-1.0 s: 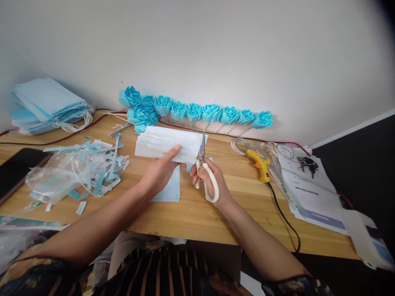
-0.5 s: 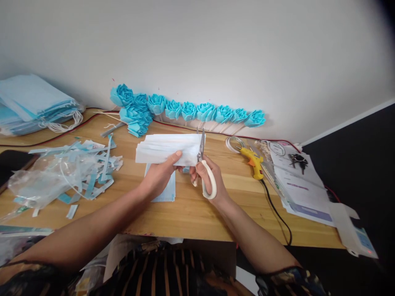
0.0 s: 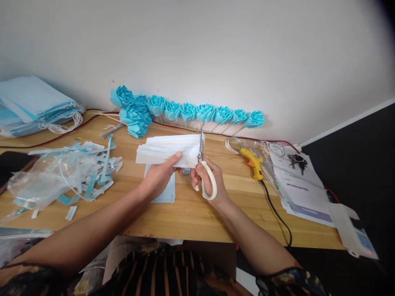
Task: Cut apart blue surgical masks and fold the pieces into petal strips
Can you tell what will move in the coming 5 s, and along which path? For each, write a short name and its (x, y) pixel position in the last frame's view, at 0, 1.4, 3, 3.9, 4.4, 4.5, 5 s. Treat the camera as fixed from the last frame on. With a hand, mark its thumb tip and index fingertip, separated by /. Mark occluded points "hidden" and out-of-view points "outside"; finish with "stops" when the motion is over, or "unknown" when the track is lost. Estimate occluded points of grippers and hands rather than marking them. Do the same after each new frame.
white-handled scissors: (204, 167) (198, 171) stops
pleated surgical mask sheet: (169, 150) (157, 145) (157, 121) (158, 123) stops
left hand: (182, 153)/(182, 159) (178, 147)/(178, 140) (173, 141)/(167, 133) (175, 144)/(172, 136) stops
right hand: (195, 163)/(195, 174) (186, 169)/(186, 172) (182, 177)/(177, 162) stops

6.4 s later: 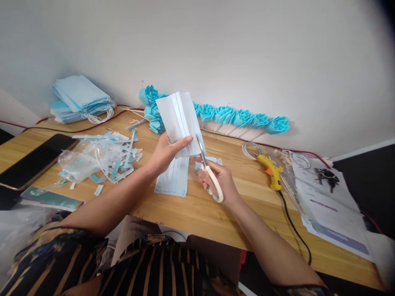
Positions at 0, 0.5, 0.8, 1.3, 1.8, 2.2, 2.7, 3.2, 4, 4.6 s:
pleated surgical mask sheet: (180, 125) (185, 130) (187, 132) (187, 132) (187, 132) (186, 132) (185, 133) (184, 137) (191, 145) (191, 145)
left hand: (191, 137)/(189, 132) (198, 145)/(195, 139) (200, 147)/(196, 141) (200, 147)/(197, 141) (200, 148)/(197, 140) (200, 148)/(198, 140) (193, 137)/(193, 133) (196, 141)/(192, 137) (201, 148)/(196, 145) (201, 147)/(196, 145)
right hand: (195, 171)/(192, 160) (199, 171)/(200, 174) (201, 170)/(202, 175) (199, 169)/(203, 175) (199, 169)/(204, 178) (196, 170)/(205, 178) (196, 171)/(205, 177) (196, 171)/(198, 174) (198, 169)/(197, 168) (197, 169)/(202, 173)

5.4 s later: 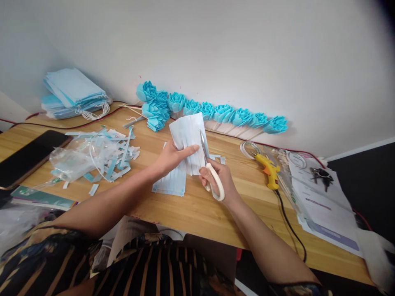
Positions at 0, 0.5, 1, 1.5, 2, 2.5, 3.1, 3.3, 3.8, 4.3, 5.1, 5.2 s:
pleated surgical mask sheet: (189, 143) (188, 143) (191, 149) (192, 152) (191, 153) (189, 154) (189, 158) (189, 159) (190, 160) (191, 160) (190, 164) (190, 164)
left hand: (199, 146)/(195, 143) (198, 143)/(193, 142) (199, 145)/(194, 141) (201, 148)/(196, 144) (201, 148)/(196, 144) (197, 141)/(193, 141) (198, 144)/(194, 144) (199, 144)/(194, 145) (199, 144)/(194, 147) (199, 145)/(194, 148) (201, 149)/(197, 151) (201, 148)/(197, 151)

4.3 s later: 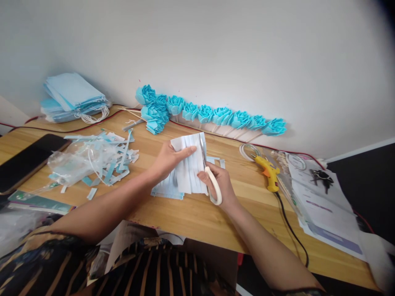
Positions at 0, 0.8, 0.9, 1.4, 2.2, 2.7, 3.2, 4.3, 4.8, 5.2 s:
white-handled scissors: (208, 171) (208, 171) (209, 171) (209, 171) (234, 169) (274, 188) (285, 202) (223, 179) (218, 181) (217, 181)
pleated surgical mask sheet: (189, 164) (189, 167) (189, 167) (190, 168) (187, 165) (192, 172) stops
narrow mask edge strip: hidden hidden hidden hidden (220, 148) (227, 155) (209, 125) outside (113, 139) hidden
left hand: (198, 148)/(193, 151) (200, 152)/(196, 154) (200, 151)/(196, 154) (201, 151)/(197, 154) (196, 147)/(191, 150) (218, 161)/(224, 145) (209, 108)/(216, 111) unknown
right hand: (195, 172)/(204, 179) (196, 171)/(204, 177) (197, 170)/(204, 177) (195, 172)/(207, 180) (230, 163)/(207, 160) (261, 165)/(220, 173) (251, 161)/(213, 165) (227, 159)/(206, 159) (221, 162)/(200, 162) (220, 164)/(198, 163)

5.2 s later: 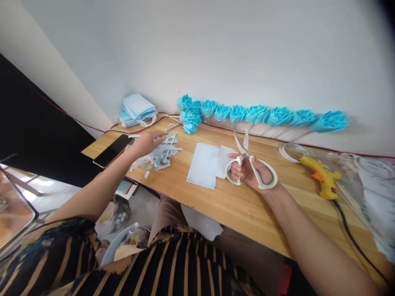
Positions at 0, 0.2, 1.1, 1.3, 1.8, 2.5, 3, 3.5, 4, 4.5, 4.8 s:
white-handled scissors: (248, 161) (257, 161) (280, 156) (282, 166) (281, 156) stops
pleated surgical mask sheet: (223, 162) (223, 162) (223, 162) (223, 162) (222, 155) (228, 139) (235, 142) (227, 139) (227, 138) (241, 152) (237, 150)
left hand: (166, 137)/(169, 134) (172, 124)/(177, 119) (220, 120)/(228, 121) (215, 125)/(222, 131) (214, 129)/(220, 141) (229, 144)/(230, 142) (223, 137)/(220, 149) (213, 131)/(215, 138) (216, 130)/(213, 141) (231, 141)/(228, 144) (225, 138)/(218, 147)
right hand: (253, 156)/(230, 156) (250, 156)/(229, 155) (265, 158)/(267, 147) (276, 168)/(276, 160) (233, 164)/(226, 164) (250, 143)/(239, 138) (250, 143)/(252, 159) (234, 151)/(232, 163) (237, 149)/(235, 147) (250, 145)/(245, 155) (252, 145)/(253, 159)

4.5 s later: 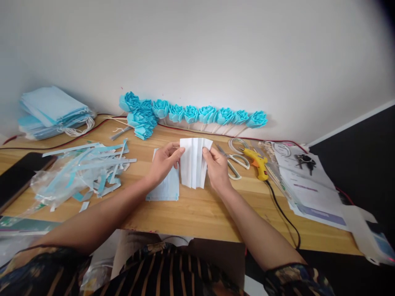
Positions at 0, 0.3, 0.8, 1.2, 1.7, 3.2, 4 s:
pleated surgical mask sheet: (194, 163) (191, 161) (188, 160) (191, 161) (196, 161) (185, 148) (193, 158)
left hand: (186, 147)/(185, 148) (180, 144)/(175, 154) (174, 139)/(171, 148) (177, 143)/(174, 151) (181, 143)/(183, 151) (173, 141)/(174, 148) (187, 148)/(186, 153)
right hand: (204, 148)/(202, 157) (206, 148)/(209, 161) (206, 148)/(205, 159) (206, 147)/(209, 161) (213, 146)/(217, 162) (191, 155)/(190, 159) (204, 147)/(204, 158)

